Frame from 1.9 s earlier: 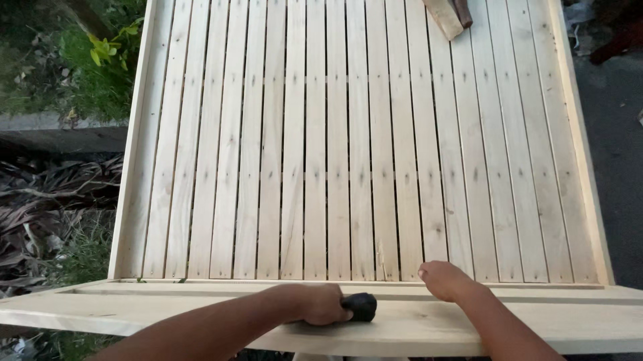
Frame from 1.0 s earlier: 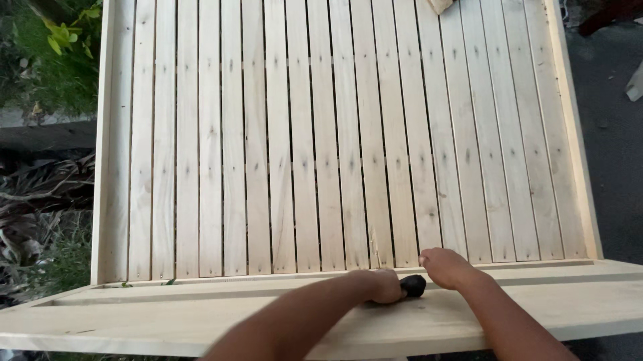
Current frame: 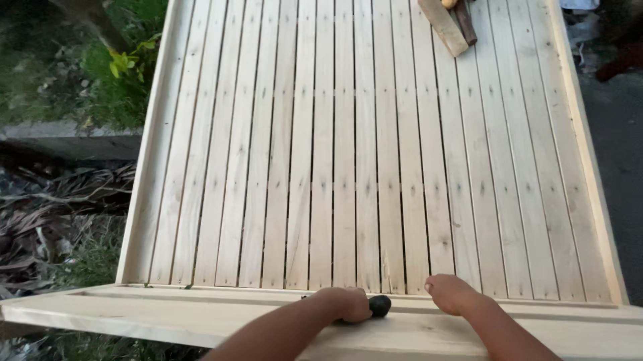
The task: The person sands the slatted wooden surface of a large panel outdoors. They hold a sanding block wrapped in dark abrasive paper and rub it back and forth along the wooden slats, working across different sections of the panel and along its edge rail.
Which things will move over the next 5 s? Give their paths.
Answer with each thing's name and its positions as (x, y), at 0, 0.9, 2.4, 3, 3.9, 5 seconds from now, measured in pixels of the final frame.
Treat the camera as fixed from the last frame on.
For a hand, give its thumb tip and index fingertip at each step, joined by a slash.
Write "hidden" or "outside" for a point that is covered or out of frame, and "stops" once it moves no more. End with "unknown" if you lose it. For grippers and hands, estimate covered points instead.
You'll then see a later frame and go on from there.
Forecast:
sanding block wrapped in dark abrasive paper: (376, 306) (353, 297) (310, 307) (329, 305) (305, 317) (283, 304)
left hand: (367, 315)/(355, 310) (350, 309)/(336, 301) (299, 315)/(292, 305) (322, 315)/(313, 308) (291, 326)/(283, 320) (274, 314)/(269, 305)
right hand: (422, 282)/(427, 292) (418, 280)/(422, 286) (367, 277)/(371, 284) (365, 270)/(372, 279) (366, 281)/(372, 289) (366, 280)/(373, 288)

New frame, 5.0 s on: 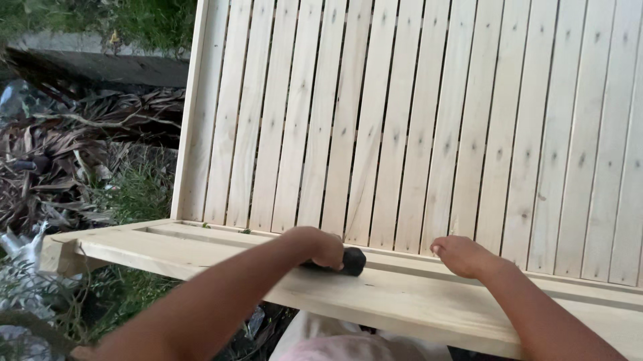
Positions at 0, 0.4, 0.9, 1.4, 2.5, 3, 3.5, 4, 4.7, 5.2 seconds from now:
sanding block wrapped in dark abrasive paper: (349, 261) (330, 267) (320, 265) (303, 256) (283, 244) (274, 244) (262, 240) (309, 252) (350, 273) (354, 276)
left hand: (341, 270)/(332, 259) (317, 274)/(303, 264) (306, 273)/(292, 266) (290, 266)/(280, 258) (273, 256)/(269, 246) (262, 252)/(258, 245) (250, 242)/(246, 241) (303, 260)/(292, 256) (339, 285)/(322, 277) (343, 287)/(326, 275)

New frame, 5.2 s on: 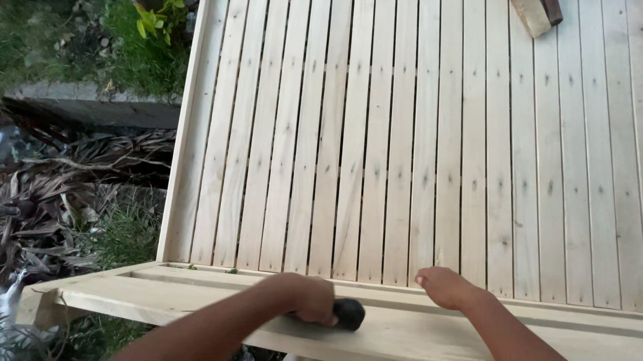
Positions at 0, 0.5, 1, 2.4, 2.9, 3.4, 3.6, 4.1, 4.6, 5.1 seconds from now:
sanding block wrapped in dark abrasive paper: (343, 313) (361, 318) (392, 314) (393, 316) (394, 319) (396, 324) (393, 314) (384, 316) (387, 312) (420, 326)
left hand: (331, 326)/(315, 314) (350, 327)/(333, 320) (381, 323)/(365, 310) (383, 328)/(364, 318) (385, 333)/(366, 319) (384, 338)/(364, 324) (383, 326)/(366, 314) (374, 328)/(357, 317) (379, 321)/(362, 310) (409, 337)/(392, 326)
right hand: (420, 278)/(424, 288) (414, 276)/(418, 286) (415, 271)/(418, 279) (449, 279)/(457, 290) stops

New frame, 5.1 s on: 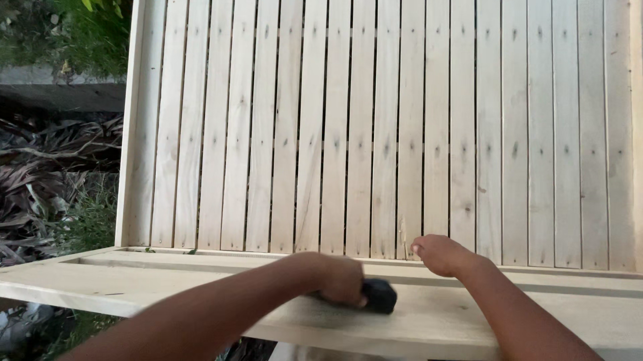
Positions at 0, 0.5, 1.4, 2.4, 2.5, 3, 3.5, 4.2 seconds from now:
sanding block wrapped in dark abrasive paper: (373, 295) (393, 297) (411, 287) (407, 297) (394, 302) (396, 304) (379, 297) (360, 291)
left hand: (360, 306)/(347, 297) (380, 307)/(369, 296) (402, 297)/(384, 288) (391, 309)/(374, 300) (380, 312)/(363, 301) (381, 316)/(365, 304) (367, 310)/(354, 299) (346, 302)/(331, 294)

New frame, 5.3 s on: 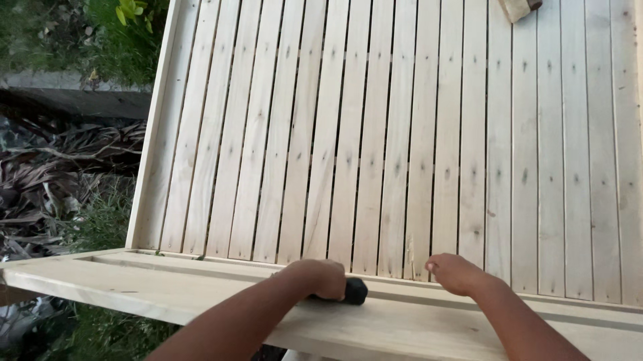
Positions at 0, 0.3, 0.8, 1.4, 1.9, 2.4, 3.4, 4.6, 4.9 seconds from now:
sanding block wrapped in dark abrasive paper: (351, 291) (317, 307) (299, 300) (302, 284) (302, 284) (302, 279) (275, 274) (242, 277) (239, 270)
left hand: (342, 300)/(332, 289) (303, 316)/(294, 303) (282, 309)/(276, 299) (292, 295)/(287, 283) (287, 294)/(286, 286) (293, 293)/(288, 279) (266, 284)/(263, 273) (224, 289)/(227, 276) (224, 276)/(228, 268)
right hand: (428, 265)/(429, 271) (428, 262)/(428, 267) (429, 263)/(431, 269) (434, 273)/(434, 275) (431, 272)/(433, 275) (438, 279)/(433, 276) (411, 258)/(414, 263) (365, 266)/(370, 273) (364, 266)/(370, 274)

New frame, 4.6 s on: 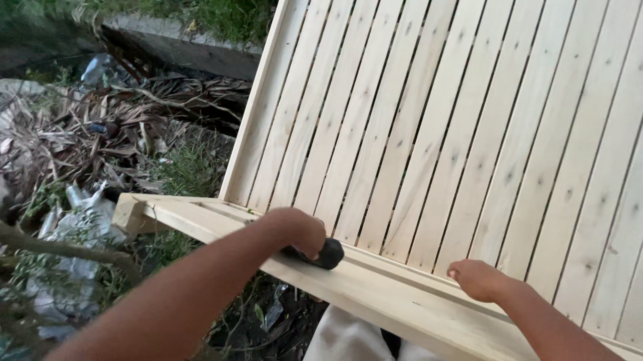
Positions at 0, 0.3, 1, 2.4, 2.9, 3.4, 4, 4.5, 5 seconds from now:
sanding block wrapped in dark abrasive paper: (325, 253) (323, 245) (325, 255) (384, 275) (432, 296) (462, 299) (452, 301) (438, 271) (438, 194)
left hand: (310, 260)/(309, 248) (310, 248)/(311, 241) (308, 258)/(306, 248) (375, 280)/(367, 272) (420, 302)/(409, 288) (454, 308)/(440, 291) (442, 309)/(426, 291) (434, 279)/(427, 273) (444, 218)/(447, 222)
right hand: (448, 271)/(449, 278) (447, 271)/(449, 279) (446, 275)/(448, 283) (443, 259)/(444, 267) (456, 260)/(457, 270) (486, 269)/(488, 279) (496, 274)/(493, 282) (501, 261)/(493, 263) (512, 241)/(509, 248)

